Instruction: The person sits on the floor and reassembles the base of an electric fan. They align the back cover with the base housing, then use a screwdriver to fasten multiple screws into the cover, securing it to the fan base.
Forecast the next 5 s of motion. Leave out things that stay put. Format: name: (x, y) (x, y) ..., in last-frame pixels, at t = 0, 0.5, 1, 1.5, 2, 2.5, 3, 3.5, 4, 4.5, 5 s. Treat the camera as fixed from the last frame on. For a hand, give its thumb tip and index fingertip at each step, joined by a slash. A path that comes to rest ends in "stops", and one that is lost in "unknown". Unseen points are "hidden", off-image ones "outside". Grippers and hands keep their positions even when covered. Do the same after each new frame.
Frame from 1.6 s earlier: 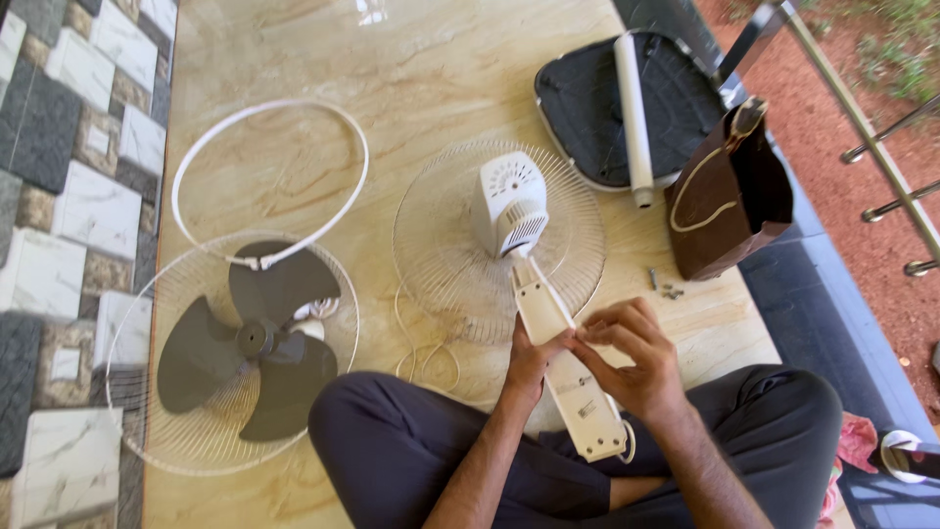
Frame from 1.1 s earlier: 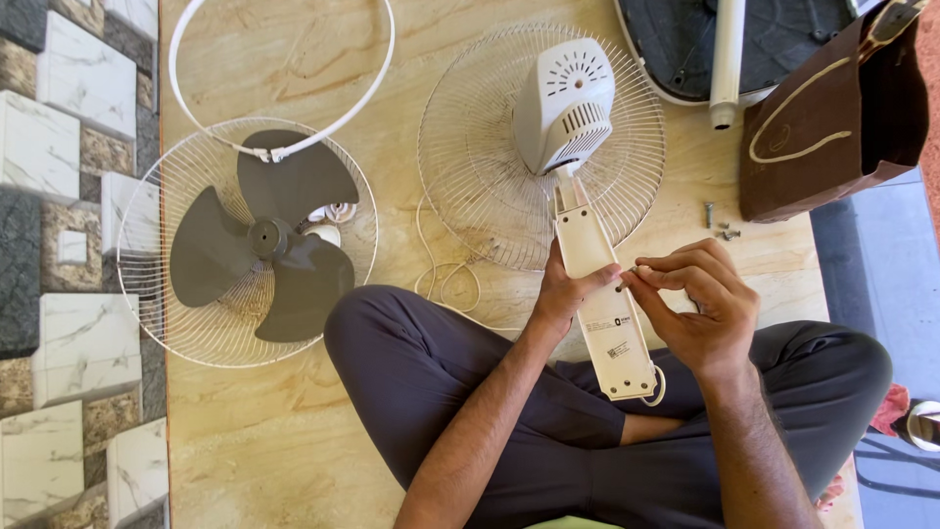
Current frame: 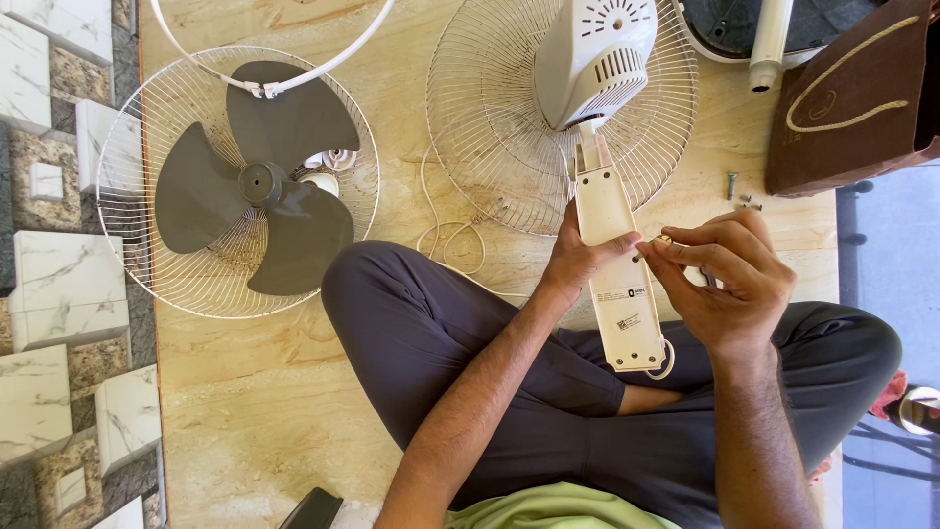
yellow-green screwdriver: (656, 242) (661, 241) (662, 245) (657, 250) (661, 251) (655, 254) (627, 265) (604, 259) stops
left hand: (635, 235)/(610, 197) (636, 237)/(610, 196) (635, 236)/(608, 195) (636, 238)/(611, 200) (633, 237)/(608, 199) (633, 234)/(606, 192) (610, 226)/(600, 184) stops
right hand: (645, 245)/(664, 245) (653, 244)/(673, 250) (647, 241)/(676, 251) (650, 248)/(666, 255) (644, 248)/(678, 260) (648, 255)/(672, 266) (623, 259)/(650, 268) (600, 258)/(622, 261) (595, 254)/(619, 260) (606, 250)/(630, 251) (602, 256)/(626, 257)

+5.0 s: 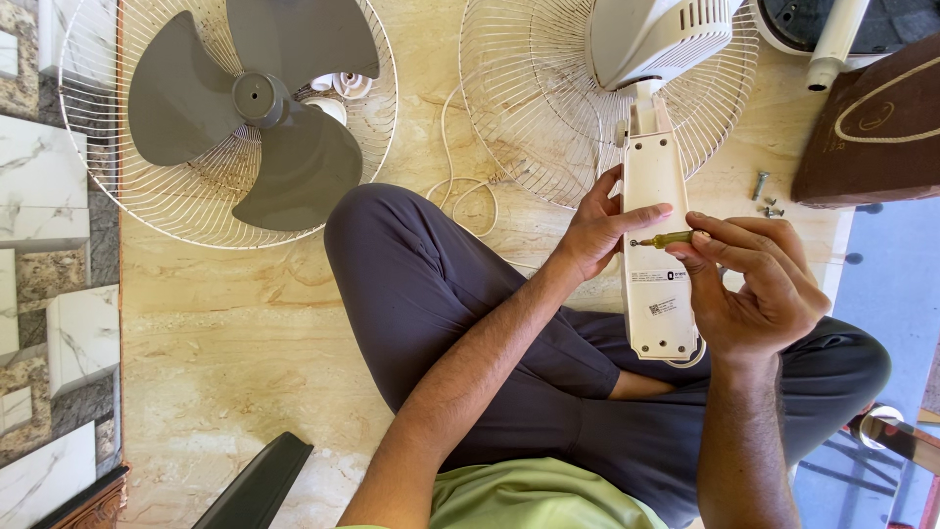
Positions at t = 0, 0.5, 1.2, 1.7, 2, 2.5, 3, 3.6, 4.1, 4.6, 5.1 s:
white fan body with motor and rear grille: (651, 156) (651, 155) (653, 155) (654, 154) (652, 154) (653, 152) (651, 153) (661, 140) stops
yellow-green screwdriver: (673, 238) (648, 237) (654, 243) (665, 239) (670, 238) (668, 242) (671, 244) (689, 234) (692, 237) (682, 227) (683, 229)
left hand: (659, 212)/(638, 165) (654, 212)/(637, 164) (660, 213)/(642, 164) (661, 213)/(642, 164) (659, 212)/(642, 164) (658, 211)/(642, 162) (658, 212)/(641, 164) (668, 195)/(660, 149) (669, 201)/(657, 154) stops
right hand: (668, 237)/(699, 244) (651, 248)/(661, 235) (646, 250)/(673, 253) (659, 237)/(686, 246) (655, 242)/(690, 240) (656, 252)/(684, 257) (653, 245)/(684, 250) (675, 253)/(693, 242) (675, 254)/(700, 246) (673, 252)/(694, 246) (672, 258)/(687, 242)

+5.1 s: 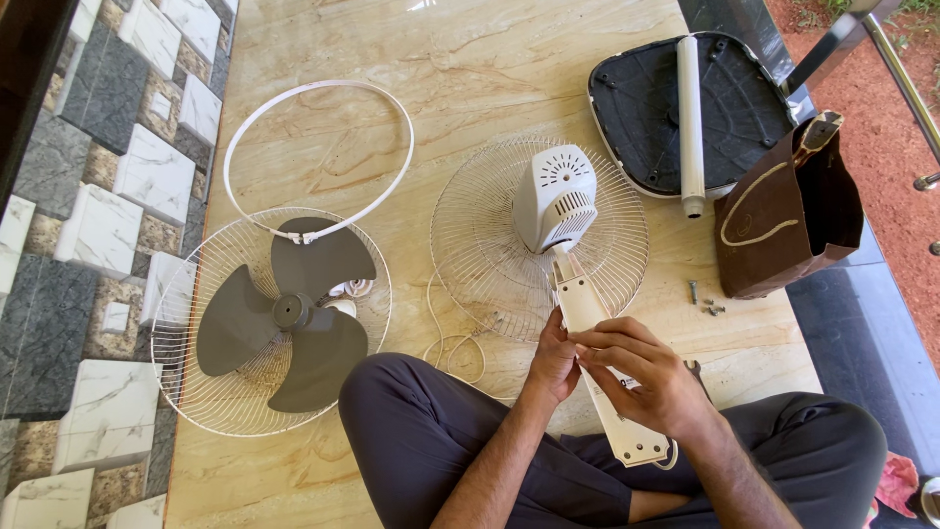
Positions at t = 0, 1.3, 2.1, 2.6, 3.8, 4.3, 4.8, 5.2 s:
yellow-green screwdriver: (582, 350) (593, 348) (590, 346) (594, 344) (597, 347) (602, 346) (595, 348) (584, 349)
right hand: (586, 373)/(584, 358) (587, 366)/(602, 359) (591, 361)/(596, 351) (590, 351)/(601, 346) (592, 354)/(603, 350) (619, 349)/(620, 334) (606, 346)/(605, 335) (597, 351)/(591, 346)

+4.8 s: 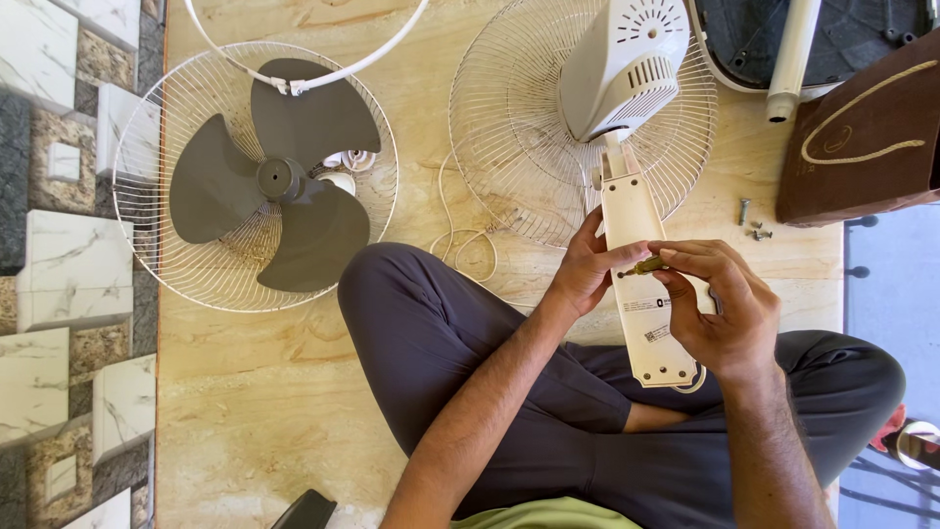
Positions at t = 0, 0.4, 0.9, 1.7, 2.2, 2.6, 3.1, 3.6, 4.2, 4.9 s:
yellow-green screwdriver: (648, 266) (634, 266) (625, 267) (637, 259) (633, 263) (639, 256) (628, 269) (638, 263) (637, 263) (629, 263)
right hand: (661, 265)/(668, 254) (647, 269)/(646, 264) (625, 280)/(637, 270) (628, 263)/(652, 268) (635, 272)/(646, 261) (629, 258)/(656, 266) (628, 280)/(641, 279) (626, 266)/(644, 269) (622, 263)/(644, 269) (629, 274)/(638, 263)

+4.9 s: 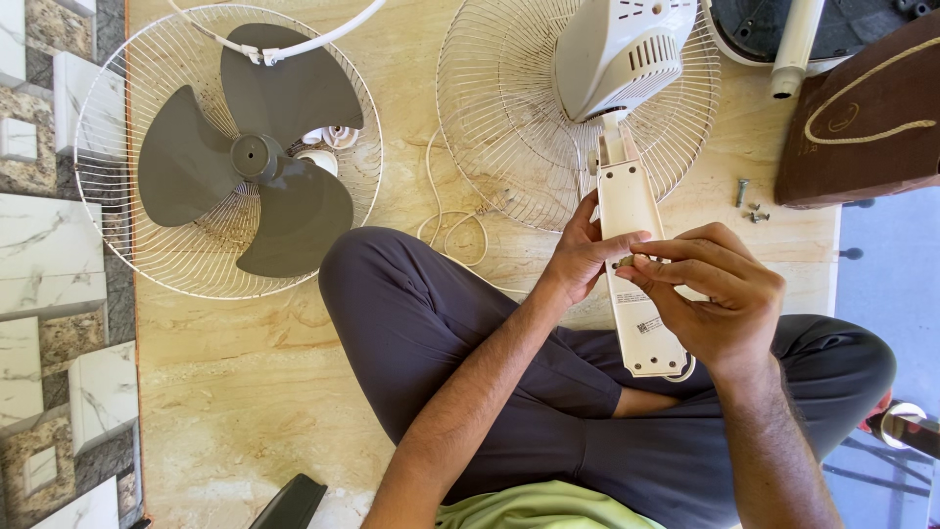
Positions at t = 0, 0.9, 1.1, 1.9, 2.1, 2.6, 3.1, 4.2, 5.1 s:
white fan body with motor and rear grille: (623, 181) (618, 181) (618, 182) (618, 180) (618, 175) (639, 187) (599, 186) (602, 146) (583, 155)
yellow-green screwdriver: (632, 262) (709, 273) (771, 316) (705, 298) (685, 258) (640, 234) (573, 201) (595, 287) (576, 340)
left hand: (639, 241)/(618, 189) (638, 239)/(623, 193) (640, 238)/(629, 201) (645, 233)/(625, 198) (638, 226)/(595, 171) (636, 247)/(640, 221) (542, 191)/(542, 181) (602, 310)/(604, 274) (599, 340)/(603, 330)
right hand: (631, 273)/(642, 262) (737, 288)/(764, 275) (856, 306)/(817, 300) (713, 280)/(703, 257) (690, 264)/(684, 232) (652, 248)/(669, 232) (651, 299)/(638, 264) (631, 268)/(584, 228) (626, 259)/(556, 247)

